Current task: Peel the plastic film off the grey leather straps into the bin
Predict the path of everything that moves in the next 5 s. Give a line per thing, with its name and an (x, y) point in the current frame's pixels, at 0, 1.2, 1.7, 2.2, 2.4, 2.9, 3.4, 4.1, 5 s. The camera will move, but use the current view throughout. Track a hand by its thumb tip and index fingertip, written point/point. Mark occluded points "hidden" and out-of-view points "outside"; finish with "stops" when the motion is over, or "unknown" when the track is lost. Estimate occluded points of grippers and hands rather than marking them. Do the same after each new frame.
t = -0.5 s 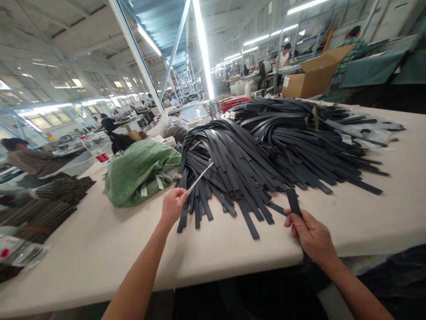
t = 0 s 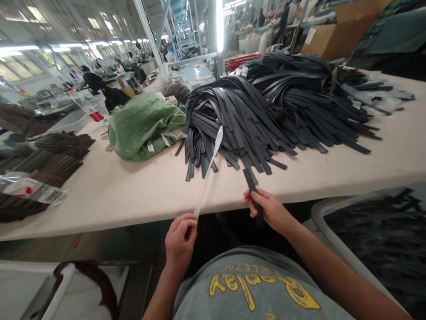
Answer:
dark grey leather strap: (254, 189) (262, 196) (226, 188) (238, 176) (241, 179) (246, 184) (248, 188) (253, 198) (275, 184)
clear plastic film sleeve: (210, 167) (227, 155) (225, 164) (230, 171) (234, 164) (238, 168) (238, 171) (240, 175) (241, 169)
left hand: (196, 228)/(198, 228) (226, 186)/(227, 186) (228, 210)/(232, 207) (213, 280)/(212, 269) (230, 211)/(234, 213) (240, 208)/(242, 212) (243, 209)/(250, 217) (249, 219)/(253, 225) (253, 186)/(246, 186)
right hand: (252, 193)/(247, 196) (252, 187)/(247, 189) (224, 193)/(223, 197) (238, 184)/(233, 185) (243, 189)/(236, 190) (247, 194)/(240, 195) (250, 198)/(243, 198) (255, 209)/(249, 211) (270, 193)/(260, 193)

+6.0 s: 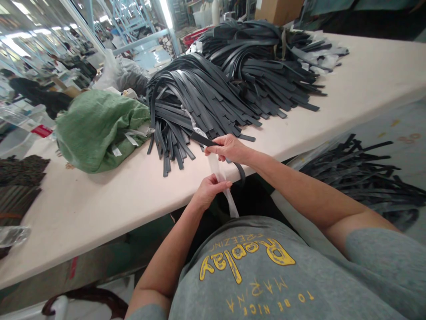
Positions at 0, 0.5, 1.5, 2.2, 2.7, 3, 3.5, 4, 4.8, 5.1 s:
dark grey leather strap: (209, 143) (211, 144) (218, 141) (217, 150) (216, 162) (187, 211) (175, 223) (171, 229) (173, 226) (178, 222)
clear plastic film sleeve: (214, 164) (217, 166) (222, 168) (217, 184) (156, 236) (117, 271) (155, 234) (158, 235) stops
left hand: (232, 182)/(227, 184) (237, 197)/(235, 194) (235, 198)/(236, 201) (228, 221)/(229, 228) unknown
right hand: (206, 150)/(207, 154) (208, 150)/(208, 154) (216, 148)/(215, 152) (215, 153)/(214, 158) (212, 163)/(213, 172) (193, 213)/(203, 222) (180, 225)/(189, 228) (174, 227)/(177, 226) (174, 223)/(168, 218) (177, 219)/(169, 216)

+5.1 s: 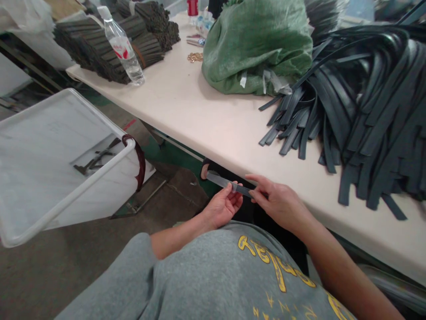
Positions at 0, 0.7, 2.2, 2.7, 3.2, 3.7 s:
dark grey leather strap: (242, 190) (241, 189) (247, 195) (236, 200) (213, 213) (308, 233)
clear plastic film sleeve: (218, 180) (219, 181) (231, 184) (230, 194) (210, 207) (306, 239)
left hand: (229, 183)/(233, 183) (227, 182)/(232, 181) (232, 185)/(235, 184) (210, 174)/(220, 171) (194, 154)/(199, 154) unknown
right hand: (250, 190)/(242, 178) (248, 192)/(243, 178) (263, 208)/(251, 206) (262, 215)/(254, 216) (273, 200)/(258, 203) (342, 179)/(312, 174)

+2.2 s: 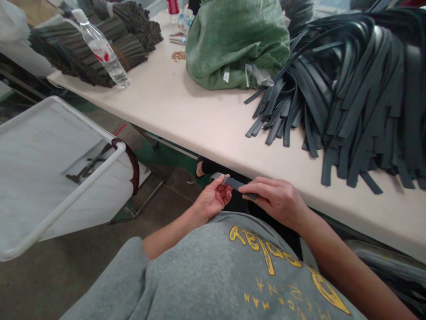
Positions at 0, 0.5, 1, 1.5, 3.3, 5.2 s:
dark grey leather strap: (236, 185) (226, 191) (203, 204) (283, 209) hidden hidden
clear plastic film sleeve: (221, 177) (220, 185) (199, 199) (281, 215) hidden hidden
dark grey leather strap: hidden hidden hidden hidden (406, 169) outside
left hand: (222, 177)/(225, 176) (201, 169)/(210, 166) (180, 150)/(187, 150) unknown
right hand: (248, 195)/(238, 194) (248, 201)/(242, 203) (256, 185)/(244, 191) (309, 158)/(285, 156) (417, 179)/(399, 178) outside

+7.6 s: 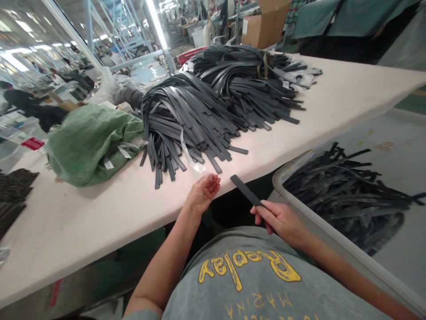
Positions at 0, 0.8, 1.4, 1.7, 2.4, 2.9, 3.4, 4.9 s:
dark grey leather strap: (250, 196) (228, 188) (223, 186) (216, 183) (154, 282) (161, 254) (164, 248) (156, 257)
clear plastic film sleeve: (190, 159) (187, 157) (186, 158) (194, 154) (120, 276) (129, 277) (139, 271) (142, 260)
left hand: (211, 173)/(211, 176) (208, 168)/(209, 169) (209, 170)/(211, 170) (213, 179)/(219, 179) (131, 305)/(123, 300) (148, 264)/(148, 259) (151, 258)/(152, 253) (152, 258)/(154, 257)
right hand: (256, 206)/(252, 215) (234, 198)/(233, 207) (229, 197)/(228, 206) (221, 193)/(223, 204) (171, 265)/(158, 264) (162, 258)/(150, 250) (161, 247)/(150, 243) (156, 256)/(148, 254)

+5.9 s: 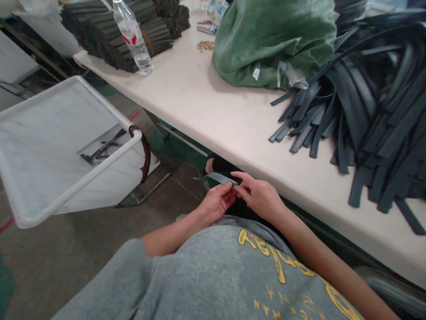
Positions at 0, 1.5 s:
dark grey leather strap: (232, 183) (218, 204)
clear plastic film sleeve: (216, 177) (210, 198)
left hand: (230, 183)/(229, 184) (172, 157)/(176, 152)
right hand: (241, 191)/(234, 178) (298, 222)/(289, 232)

